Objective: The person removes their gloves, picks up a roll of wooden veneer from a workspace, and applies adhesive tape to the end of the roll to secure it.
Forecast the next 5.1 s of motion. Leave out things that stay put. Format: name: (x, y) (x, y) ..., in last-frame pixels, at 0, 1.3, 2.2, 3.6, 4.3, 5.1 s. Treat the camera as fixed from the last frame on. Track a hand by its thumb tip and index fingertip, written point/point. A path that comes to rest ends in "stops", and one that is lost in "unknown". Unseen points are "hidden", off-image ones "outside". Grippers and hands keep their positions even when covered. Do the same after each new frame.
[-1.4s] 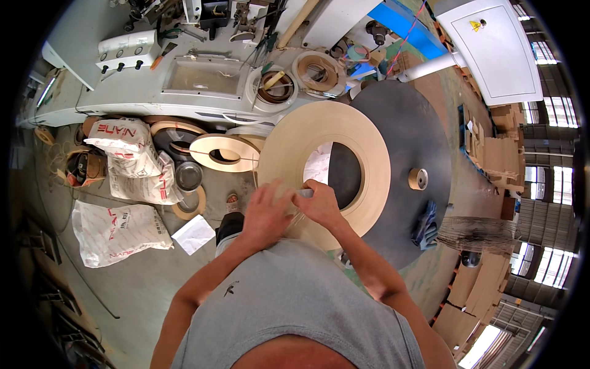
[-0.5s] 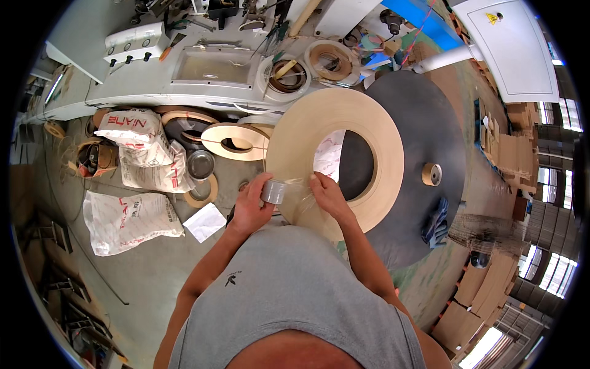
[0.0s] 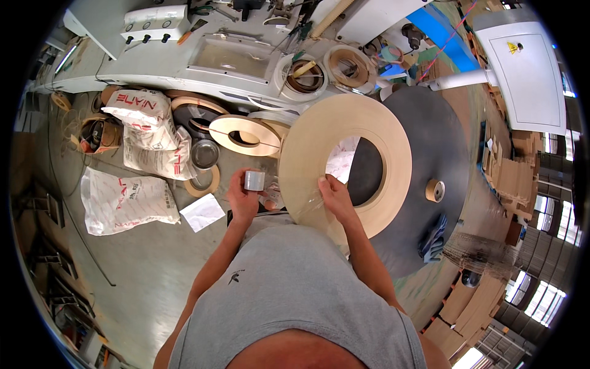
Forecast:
small clear tape roll: (254, 181) hidden (332, 161) (256, 153) hidden hidden
right hand: (322, 178)/(321, 187) (325, 181)/(315, 171) (329, 164)/(342, 169) (328, 158)/(313, 163) (318, 158)/(310, 156) (323, 163)/(320, 158)

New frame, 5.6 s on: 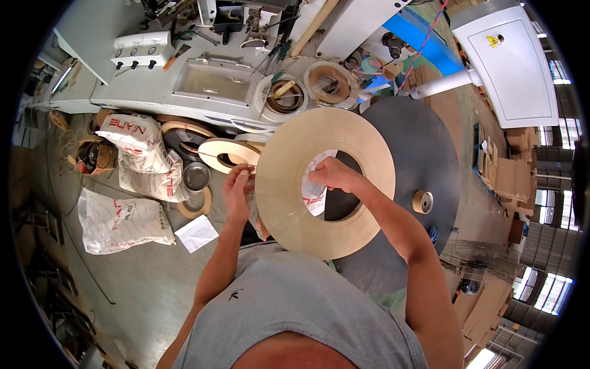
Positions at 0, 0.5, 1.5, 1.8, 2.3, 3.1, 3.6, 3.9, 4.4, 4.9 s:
small clear tape roll: (311, 177) (314, 185) (248, 171) (256, 173) (276, 176) (309, 183) (311, 189) (316, 190) (315, 180) (270, 184)
left hand: (252, 176)/(255, 168) (300, 186)/(307, 170) (250, 173)/(254, 173) (265, 179)/(274, 176) (279, 176)/(293, 175) (272, 181)/(283, 179) (289, 200)/(285, 181) (311, 197)/(306, 172) (308, 195)/(309, 168) (271, 183)/(265, 168)
right hand: (311, 179)/(323, 184) (308, 168)/(311, 182) (295, 185)/(294, 193) (302, 181)/(295, 176) (302, 191)/(294, 182) (306, 176)/(310, 179) (306, 180)/(319, 186) (309, 179)/(319, 185) (309, 186)/(314, 184) (304, 187)/(302, 179)

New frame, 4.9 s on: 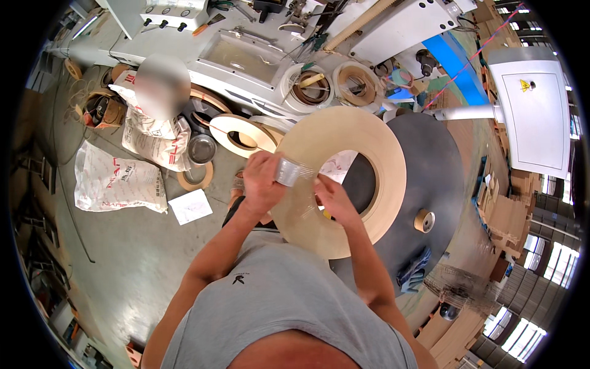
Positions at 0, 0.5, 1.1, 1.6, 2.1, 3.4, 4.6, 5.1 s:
small clear tape roll: (287, 173) (247, 169) hidden hidden (319, 193) (306, 195) (255, 180) (274, 185)
left hand: (287, 171)/(285, 155) (247, 172)/(250, 167) (294, 175)/(309, 174) (296, 177)/(308, 176) (299, 181)/(309, 180) (302, 200)/(305, 179) (263, 185)/(268, 179) (289, 202)/(299, 195)
right hand: (317, 182)/(315, 173) (310, 190)/(307, 179) (316, 192)/(309, 173) (314, 187)/(309, 176) (319, 188)/(328, 192) (316, 191)/(315, 185) (311, 184)/(300, 182) (311, 187)/(302, 179)

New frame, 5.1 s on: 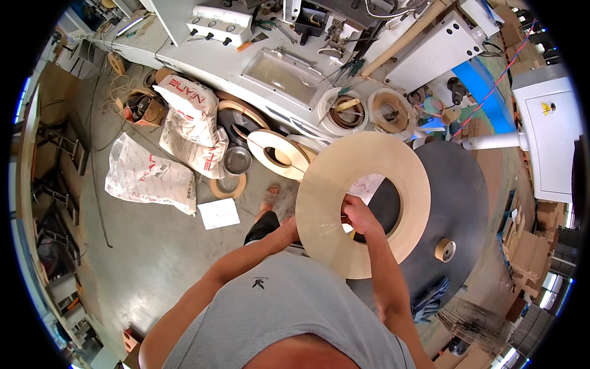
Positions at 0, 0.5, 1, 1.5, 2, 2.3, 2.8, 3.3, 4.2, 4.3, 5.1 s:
small clear tape roll: (303, 200) (322, 206) (344, 213) (345, 217) (343, 217) (336, 221) (286, 222) (283, 221) hidden hidden hidden
left hand: (316, 219)/(326, 213) (320, 216)/(325, 216) (301, 197)/(311, 198) (304, 220)/(298, 198) (332, 238)/(343, 215) (334, 230)/(340, 212) (285, 232)/(283, 213) (285, 228)/(281, 212) (313, 217)/(325, 214) (316, 221)/(328, 217) (316, 226)/(320, 217)
right hand: (338, 206)/(330, 198) (341, 209)/(341, 209) (342, 213)/(353, 217) (342, 222)/(346, 218) (336, 224)/(341, 213) (349, 221)/(350, 206) (331, 205)/(326, 211) (339, 206)/(329, 208) (330, 208)/(323, 213) (331, 209)/(324, 214) (330, 224)/(324, 220)

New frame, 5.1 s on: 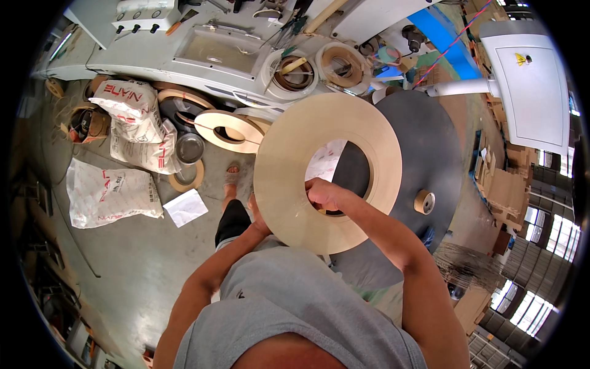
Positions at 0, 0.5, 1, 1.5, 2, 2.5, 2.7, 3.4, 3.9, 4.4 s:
small clear tape roll: hidden hidden hidden (317, 197) (314, 189) (299, 198) (280, 208) (273, 209) (268, 209) (248, 215)
left hand: (284, 201)/(286, 191) (297, 212)/(301, 202) (293, 215)/(297, 203) (264, 218)/(277, 207) (263, 196)/(268, 186) (273, 213)/(264, 184) (281, 217)/(273, 186) (282, 222)/(266, 193) (272, 218)/(262, 195) (255, 222)/(247, 204)
right hand: (297, 199)/(290, 195) (310, 198)/(308, 194) (314, 194)/(313, 192) (318, 204)/(325, 196) (308, 195)/(312, 187) (290, 204)/(298, 194) (273, 214)/(282, 205) (270, 221)/(272, 210) (299, 189)/(299, 173) (282, 183)/(284, 177)

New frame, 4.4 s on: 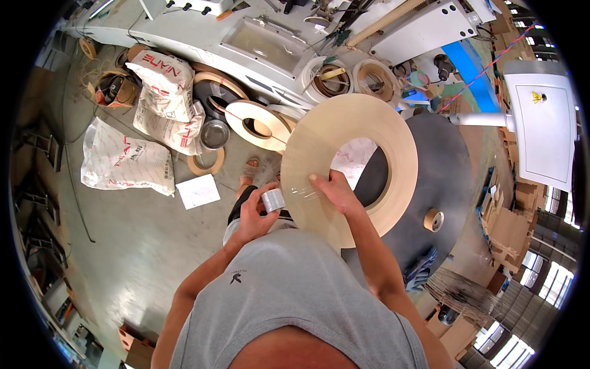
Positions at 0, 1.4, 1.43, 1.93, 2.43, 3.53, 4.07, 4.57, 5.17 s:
large beige veneer roll: (349, 170) (350, 165) (350, 164) (350, 164) (350, 165) (414, 174) (463, 218) (451, 253) (402, 267)
small clear tape roll: (272, 200) hidden hidden (283, 194) (290, 188) (389, 188) (435, 218) (462, 238) (408, 268)
left hand: (278, 208)/(273, 189) (297, 195)/(290, 179) (297, 194)/(290, 179) (293, 197)/(295, 180) (294, 195)/(295, 186) (400, 187)/(401, 175) (466, 215)/(470, 206) (456, 249)/(453, 242) (409, 279)/(404, 275)
right hand: (310, 176)/(311, 172) (322, 166)/(313, 173) (323, 165)/(313, 172) (311, 182)/(313, 165) (317, 184)/(326, 163) (426, 171)/(403, 167) (483, 235)/(476, 216) (462, 280)/(465, 259) (386, 313)/(393, 293)

